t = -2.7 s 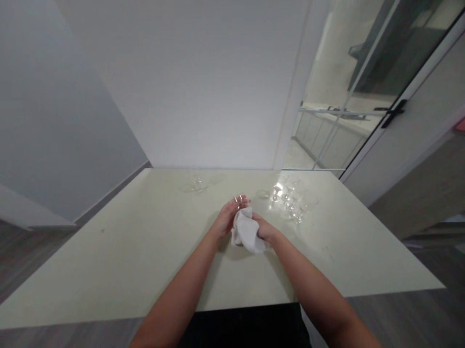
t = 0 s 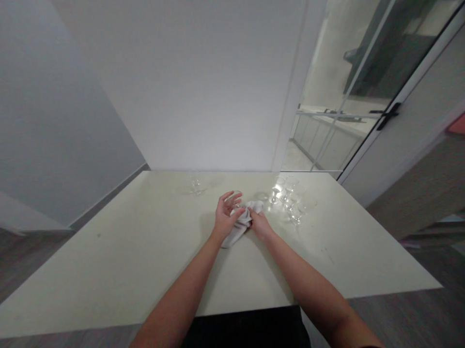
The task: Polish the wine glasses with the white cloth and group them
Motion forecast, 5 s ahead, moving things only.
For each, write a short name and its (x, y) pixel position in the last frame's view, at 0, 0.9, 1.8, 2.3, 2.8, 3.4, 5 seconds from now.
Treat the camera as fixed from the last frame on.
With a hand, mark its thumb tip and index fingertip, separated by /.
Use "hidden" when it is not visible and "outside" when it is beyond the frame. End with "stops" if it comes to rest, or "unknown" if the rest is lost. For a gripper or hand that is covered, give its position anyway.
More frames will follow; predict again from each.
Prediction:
white cloth: (242, 224) (247, 252) (244, 241) (242, 236) (256, 204) (249, 220) (249, 205)
clear wine glass: (235, 205) (261, 193) (275, 208) (277, 208) (281, 208) stops
left hand: (244, 210)/(233, 193) (265, 201)/(254, 181) (281, 223)/(279, 218) (280, 223)/(281, 216) (261, 204)/(254, 196) (257, 207)/(254, 206) (277, 221)/(272, 221)
right hand: (247, 207)/(244, 208) (235, 221)/(233, 220) unknown

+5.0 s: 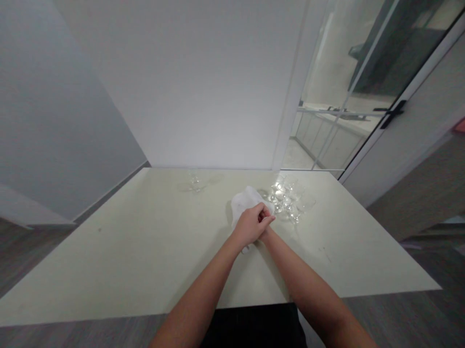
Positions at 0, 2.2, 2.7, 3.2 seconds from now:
white cloth: (247, 203) (254, 215) stops
left hand: (275, 219)/(269, 219) (235, 211)/(234, 211) (235, 211)/(235, 212) (231, 204)/(229, 202)
right hand: (239, 210)/(239, 216) (255, 210)/(249, 207) unknown

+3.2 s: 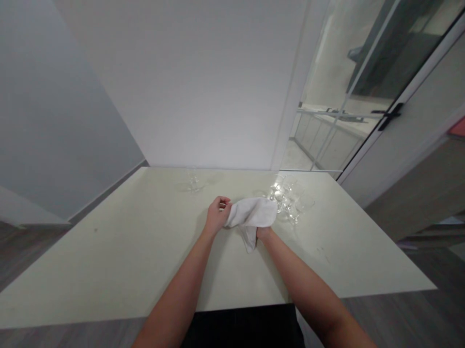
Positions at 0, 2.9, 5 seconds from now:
clear wine glass: (193, 180) (247, 220) (247, 219)
left hand: (231, 204)/(229, 202) (250, 204)/(253, 220) (254, 213)/(256, 214)

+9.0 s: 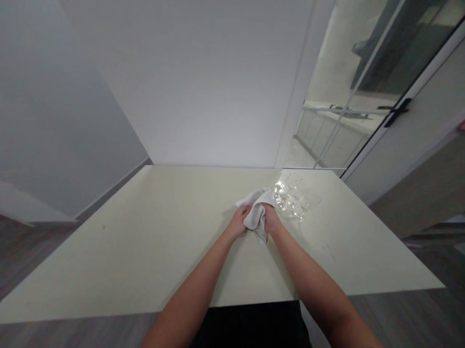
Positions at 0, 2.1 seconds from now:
left hand: (256, 207)/(260, 213) (244, 206)/(253, 199)

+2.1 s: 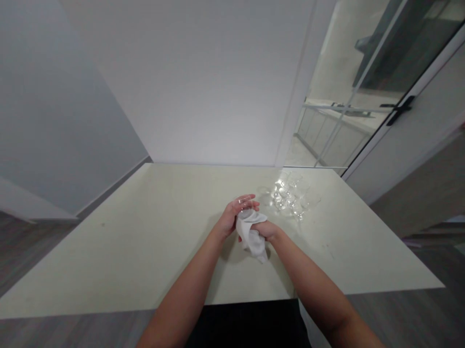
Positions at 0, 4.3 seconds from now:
left hand: (243, 204)/(253, 197) (258, 215)/(248, 206)

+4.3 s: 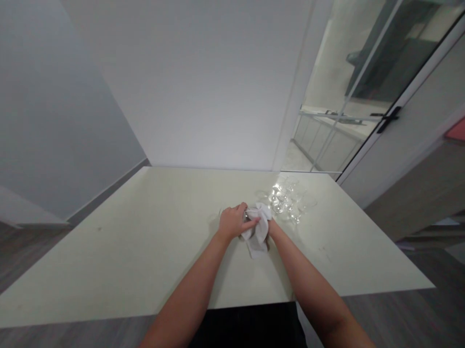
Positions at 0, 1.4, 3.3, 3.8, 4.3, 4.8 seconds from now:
white cloth: (258, 227) (256, 232) (251, 236) (245, 221) (246, 220) (242, 223)
clear wine glass: (240, 217) (240, 215) (237, 216) (234, 206) (238, 206) (232, 205)
left hand: (257, 219)/(247, 210) (254, 211)/(246, 211) (252, 216)/(246, 214) (233, 195)/(230, 194) (229, 197)/(241, 193) (231, 197)/(230, 186)
right hand: (249, 217)/(255, 220) (246, 216)/(247, 219) (240, 218)/(243, 220) (236, 222)/(233, 214) (247, 207)/(242, 207) (244, 210)/(241, 207)

